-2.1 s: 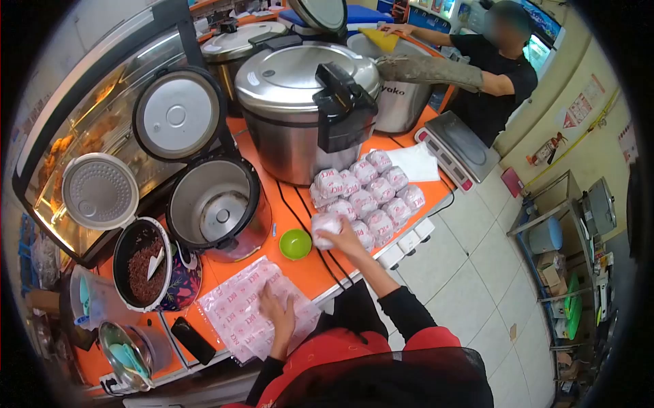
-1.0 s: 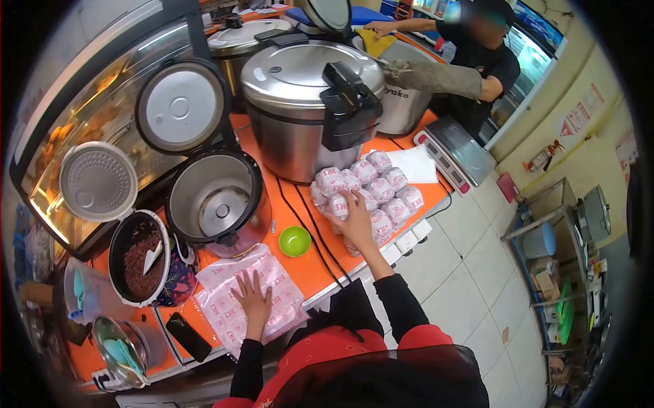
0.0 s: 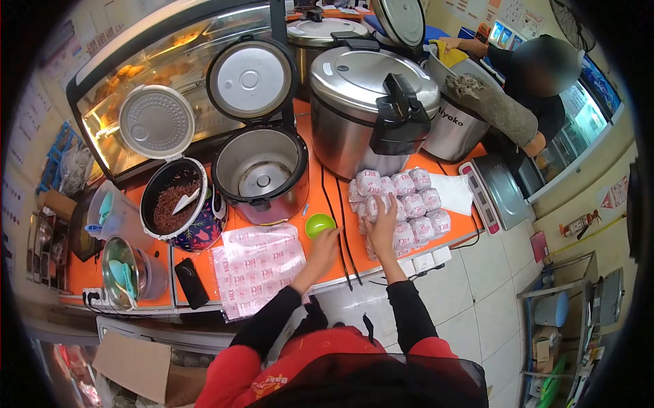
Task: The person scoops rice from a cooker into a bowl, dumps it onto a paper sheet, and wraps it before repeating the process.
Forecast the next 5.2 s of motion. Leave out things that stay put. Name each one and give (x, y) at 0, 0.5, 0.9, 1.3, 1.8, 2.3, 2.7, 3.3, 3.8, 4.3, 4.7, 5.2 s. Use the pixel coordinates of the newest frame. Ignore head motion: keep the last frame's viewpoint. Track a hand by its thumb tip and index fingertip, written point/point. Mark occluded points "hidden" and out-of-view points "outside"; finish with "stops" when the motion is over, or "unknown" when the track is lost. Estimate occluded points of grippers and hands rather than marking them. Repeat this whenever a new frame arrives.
left hand: (336, 245)/(338, 228) (352, 235)/(348, 216) (274, 274)/(264, 256) stops
right hand: (366, 218)/(378, 197) (368, 218)/(377, 201) (369, 216)/(386, 197) (385, 228)/(407, 210) (376, 327)/(386, 320) (348, 297)/(363, 290) (352, 293)/(365, 284) (351, 301)/(364, 292) (357, 300)/(370, 292) (360, 295)/(374, 286) (360, 296)/(374, 287) (356, 301)/(365, 294)

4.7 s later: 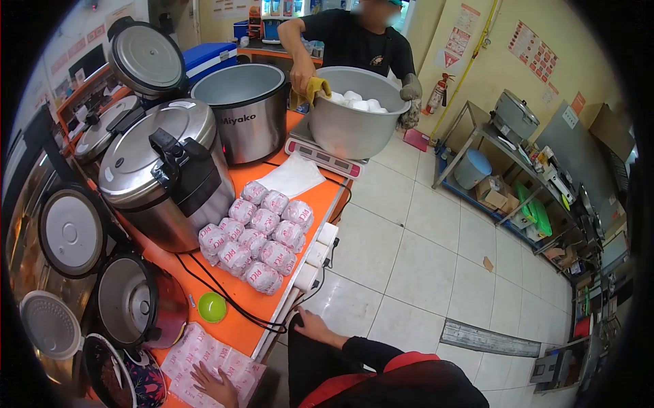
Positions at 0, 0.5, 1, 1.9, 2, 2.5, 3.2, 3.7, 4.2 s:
small green bowl: (213, 307) (213, 307) (213, 307) outside outside (158, 380) (155, 382) (153, 387) (155, 388)
white rice paddle: (116, 372) (116, 372) (116, 372) (114, 382) (112, 380) (113, 399) (96, 371) (91, 357) (109, 376)
left hand: (219, 371)/(200, 364) (220, 370)/(200, 364) (217, 369)/(196, 360) outside outside outside/(136, 389) outside/(133, 392) outside/(135, 400) outside/(136, 400)
right hand: (296, 325)/(299, 309) (297, 332)/(299, 319) (242, 351)/(230, 346) (122, 371)/(114, 373) (111, 369)/(110, 372) (113, 388)/(117, 392) (95, 359)/(95, 355) (93, 347)/(94, 343) (117, 375)/(115, 368)

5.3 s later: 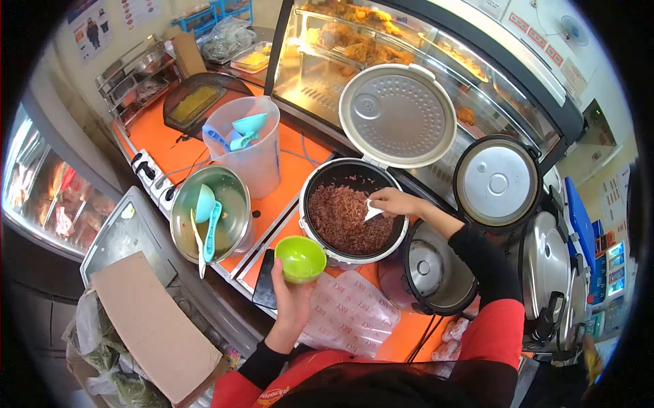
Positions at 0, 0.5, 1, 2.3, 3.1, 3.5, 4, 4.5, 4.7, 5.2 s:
small green bowl: (300, 260) (357, 195) (326, 190) (303, 260) (339, 207) (335, 203) (337, 204) (332, 200) (321, 196) (302, 205)
white rice paddle: (374, 209) (368, 188) (382, 186) (354, 227) (353, 204) (348, 205) (348, 195) (343, 194) (350, 208) (349, 177)
molded portion of red rice: hidden hidden (330, 189) (304, 259) hidden hidden (345, 205) (332, 195) (326, 191) (303, 205)
left hand: (277, 259)/(301, 249) (362, 186)/(352, 185) (310, 180)/(323, 178) (275, 257)/(297, 245) (338, 193)/(338, 191) (330, 190)/(333, 188) (329, 196)/(325, 189) (319, 190)/(323, 186) (311, 191)/(305, 186) (278, 212)/(291, 195)
right hand: (372, 204)/(370, 210) (387, 217)/(389, 203) (405, 193)/(402, 189) (363, 224)/(355, 221) (381, 233)/(380, 219) (369, 216)/(369, 229) (369, 202)/(363, 223) (370, 207)/(370, 215) (365, 211)/(357, 234) (362, 197)/(368, 185)

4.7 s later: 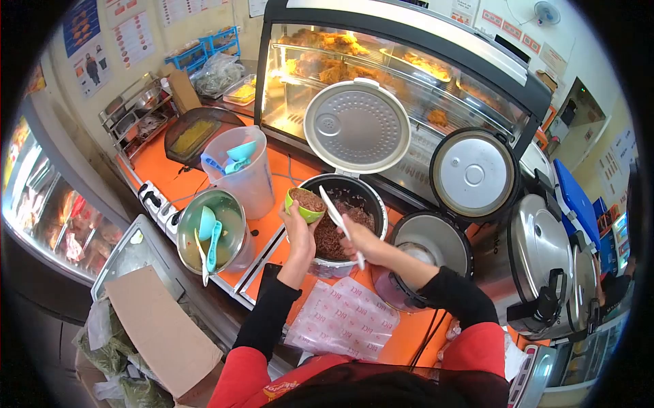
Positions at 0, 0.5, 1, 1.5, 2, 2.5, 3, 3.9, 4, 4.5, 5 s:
small green bowl: (305, 206) (288, 213) (357, 320) (353, 326) (407, 342) (418, 336) stops
white rice paddle: (336, 217) (333, 190) (332, 222) stops
molded portion of red rice: (307, 200) (286, 212) (359, 317) (362, 328) (364, 338) stops
left hand: (294, 201)/(290, 198) (266, 220)/(277, 206) (328, 327)/(324, 308) (338, 351)/(328, 320) (332, 364)/(336, 345) (342, 363)/(341, 359) (340, 362)/(340, 358) (330, 332)/(329, 329) (335, 322)/(334, 319) (330, 334)/(321, 329) (321, 333)/(317, 320)
right hand: (343, 214)/(338, 235) (339, 202)/(345, 192) (386, 325)/(349, 309) (343, 339)/(354, 316) (398, 344)/(421, 341) (375, 377)/(387, 365) (377, 377)/(380, 376) (389, 353)/(390, 350) (391, 342)/(393, 339) (358, 353)/(366, 343) (358, 347)/(370, 332)

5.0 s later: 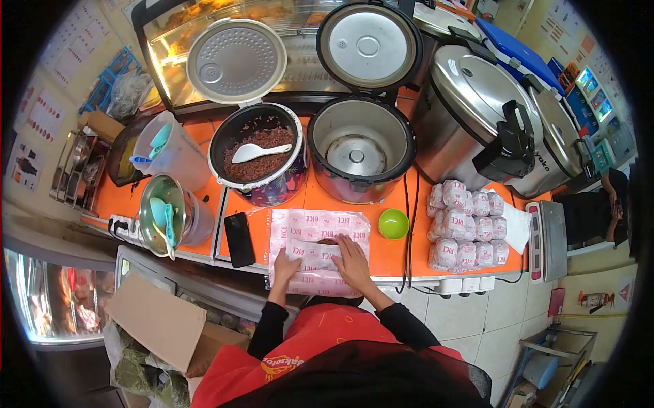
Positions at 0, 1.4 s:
left hand: (300, 260)/(291, 249) (327, 271)/(332, 253)
right hand: (335, 257)/(339, 236) (346, 224)/(341, 216)

